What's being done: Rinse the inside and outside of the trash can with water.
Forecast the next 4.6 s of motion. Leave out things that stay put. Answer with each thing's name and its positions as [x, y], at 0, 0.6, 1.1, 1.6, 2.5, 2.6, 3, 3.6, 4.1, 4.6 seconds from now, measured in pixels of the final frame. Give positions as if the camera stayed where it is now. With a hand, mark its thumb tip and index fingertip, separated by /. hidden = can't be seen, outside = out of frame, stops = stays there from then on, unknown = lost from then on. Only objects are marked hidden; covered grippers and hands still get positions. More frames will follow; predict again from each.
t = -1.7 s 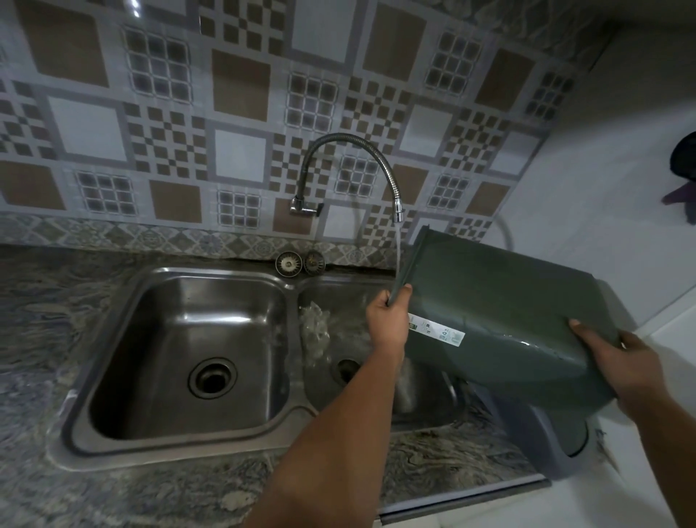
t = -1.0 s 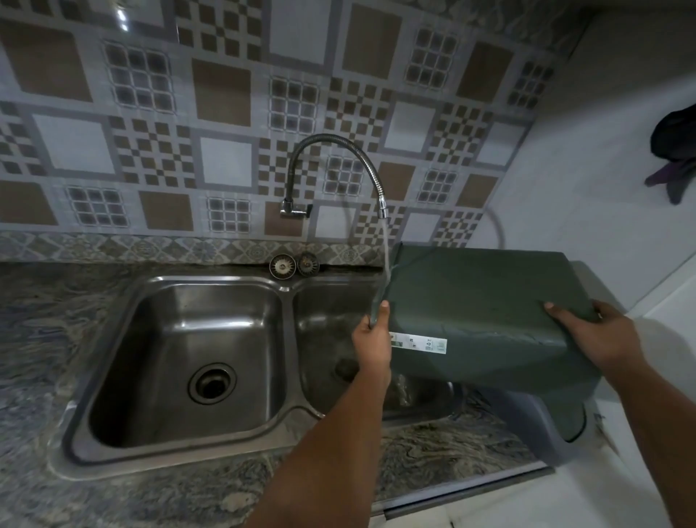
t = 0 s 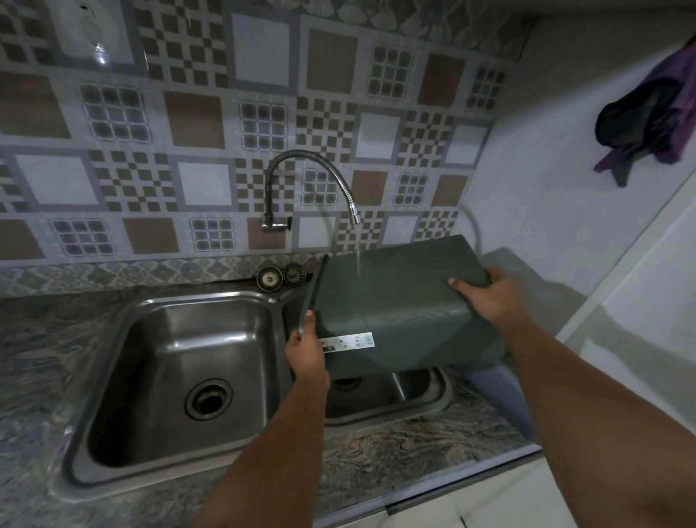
dark green plastic trash can: [402, 310] [379, 318] [368, 313] [376, 311] [376, 303] [377, 303] [374, 308] [376, 310] [380, 307] [382, 313]
left hand: [314, 314]/[320, 325] [296, 329]/[305, 340] [280, 310]/[287, 326] [288, 288]/[289, 310] [314, 301]/[297, 288] [314, 298]/[294, 275] [313, 300]/[292, 292] [313, 305]/[301, 294] [316, 306]/[296, 283] [316, 309]/[299, 269]
right hand: [449, 279]/[472, 275] [427, 276]/[446, 269] [422, 265]/[428, 281] [426, 269]/[427, 287] [434, 264]/[433, 273] [438, 267]/[436, 273] [432, 271]/[434, 269] [416, 270]/[425, 271] [423, 270]/[433, 262] [428, 266]/[438, 265]

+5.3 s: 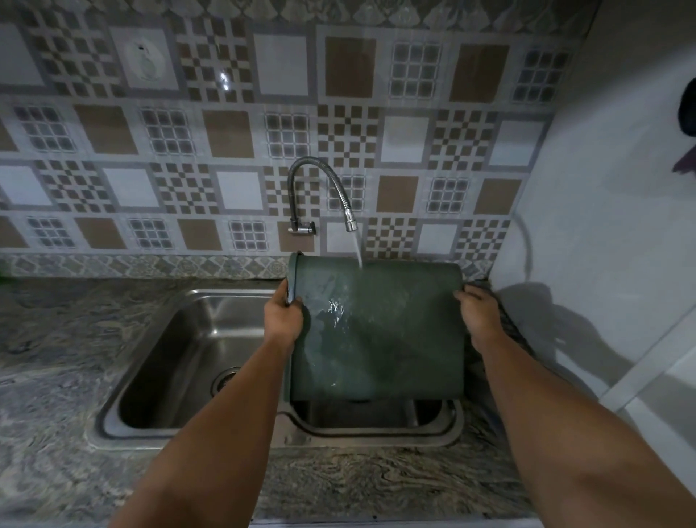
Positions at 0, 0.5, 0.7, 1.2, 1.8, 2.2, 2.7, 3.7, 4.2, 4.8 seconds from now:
dark green plastic trash can: [376, 329] [368, 328] [357, 327] [345, 333] [338, 342] [334, 341] [348, 333] [386, 328] stops
left hand: [296, 303]/[291, 280] [295, 283]/[293, 270] [288, 275]/[284, 269] [270, 277]/[275, 273] [263, 275]/[266, 277] [258, 278]/[252, 280] [268, 284]/[263, 281] [319, 307]/[310, 291] [329, 299]/[321, 298] [332, 297]/[325, 296]
right hand: [456, 294]/[456, 290] [436, 325]/[432, 340] [428, 333]/[421, 345] [427, 355]/[420, 360] [430, 342]/[417, 356] [425, 342]/[413, 352] [436, 335]/[427, 348] [462, 316]/[461, 318] [463, 314]/[465, 321] [463, 306]/[475, 322]

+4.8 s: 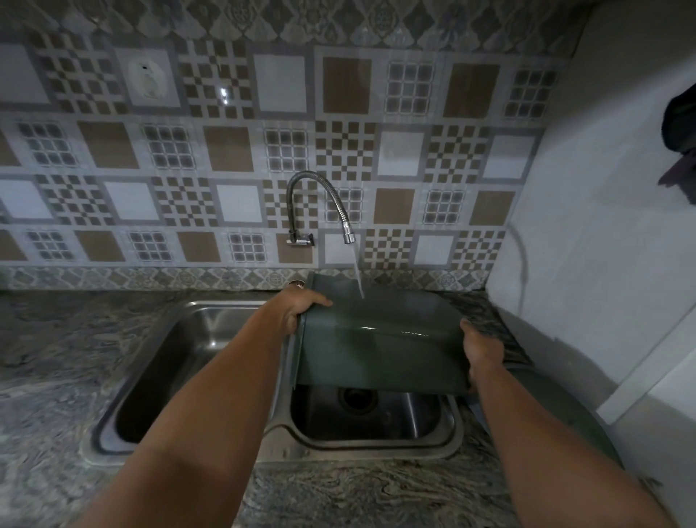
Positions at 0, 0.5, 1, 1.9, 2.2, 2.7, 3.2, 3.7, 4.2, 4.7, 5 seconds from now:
dark green plastic trash can: [381, 341] [373, 342] [371, 327] [373, 330] [373, 333] [374, 329] [357, 352] [360, 346] [365, 352] [353, 348] [356, 343]
left hand: [330, 308]/[323, 307] [322, 317]/[310, 316] [303, 306]/[293, 292] [316, 301]/[305, 282] [305, 321]/[302, 300] [317, 309]/[304, 277] [302, 271]/[307, 276] [298, 278]/[287, 278] [310, 287]/[304, 273] [293, 281]/[294, 258] [287, 289]/[285, 280]
right hand: [460, 317]/[473, 333] [449, 311]/[453, 323] [450, 296]/[453, 305] [450, 272]/[449, 275] [453, 268]/[449, 274] [454, 266]/[448, 273] [439, 311]/[438, 325] [438, 339]/[425, 350] [448, 343]/[434, 350] [437, 345]/[425, 359] [439, 341]/[433, 351]

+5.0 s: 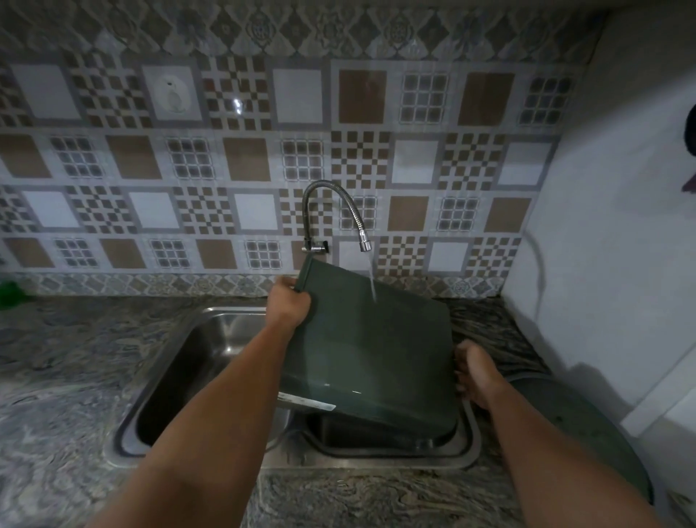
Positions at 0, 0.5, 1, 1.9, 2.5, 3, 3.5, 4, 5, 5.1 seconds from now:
dark green plastic trash can: [372, 351] [394, 335] [390, 346] [379, 375] [385, 373] [388, 353] [392, 357] [407, 358] [497, 343] [498, 330]
left hand: [305, 296]/[302, 287] [330, 300]/[323, 291] [321, 316]/[321, 298] [307, 321]/[314, 320] [347, 305]/[346, 321] [327, 309]/[324, 313] [334, 308]/[329, 302] [369, 304]/[369, 294] [567, 342]/[578, 303] [564, 322]/[573, 295]
right hand: [456, 349]/[450, 359] [472, 343]/[458, 353] [469, 339]/[459, 348] [475, 324]/[465, 329] [447, 341]/[461, 357] [467, 320]/[473, 329] [470, 327]/[485, 335] [496, 364]/[514, 375] [589, 414]/[566, 417] [585, 395]/[561, 396]

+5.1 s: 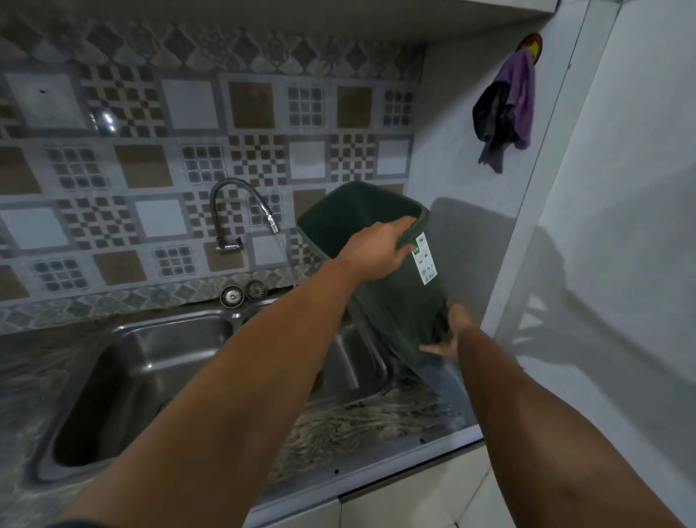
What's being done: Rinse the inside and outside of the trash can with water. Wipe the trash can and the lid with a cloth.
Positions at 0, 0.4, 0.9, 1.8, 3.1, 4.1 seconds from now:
dark green plastic trash can: [386, 275] [391, 251] [389, 258] [401, 255] stops
left hand: [411, 245]/[415, 228] [410, 218]/[416, 206] [408, 229]/[413, 216] [371, 248]/[374, 234] [245, 348]/[237, 351] [239, 364]/[234, 371]
right hand: [441, 301]/[431, 310] [424, 268]/[415, 282] [415, 273]/[405, 290] [395, 261]/[399, 267] [266, 246]/[263, 242] [241, 234]/[240, 238]

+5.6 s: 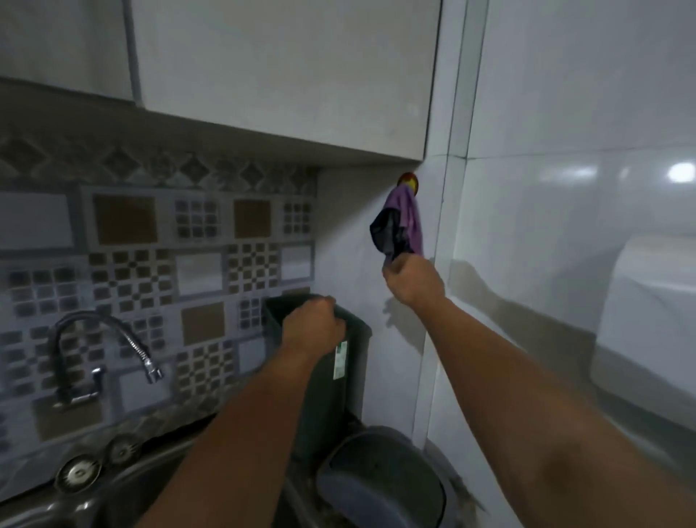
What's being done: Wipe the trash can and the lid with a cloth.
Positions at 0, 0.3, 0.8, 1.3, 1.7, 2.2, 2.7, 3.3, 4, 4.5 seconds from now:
purple and dark gray cloth: [397, 226] [397, 226] [390, 216] [362, 279] [311, 415] [297, 443] [274, 457] [314, 434] [282, 459] [310, 446]
left hand: [336, 318]/[334, 313] [376, 234]/[371, 220] [379, 205]/[380, 209] [349, 252]/[330, 238] [291, 362]/[308, 373] [263, 379]/[293, 404] [306, 445]/[308, 446] [302, 426]/[289, 412] [258, 403]/[252, 423] [300, 410]/[293, 442]
right hand: [384, 269]/[389, 276] [414, 215]/[424, 223] [411, 201]/[411, 206] [372, 239]/[371, 250] [313, 355]/[312, 363] [320, 384]/[334, 404] [295, 399]/[294, 416] [309, 379]/[311, 384] [313, 425]/[304, 432] [315, 425]/[309, 417]

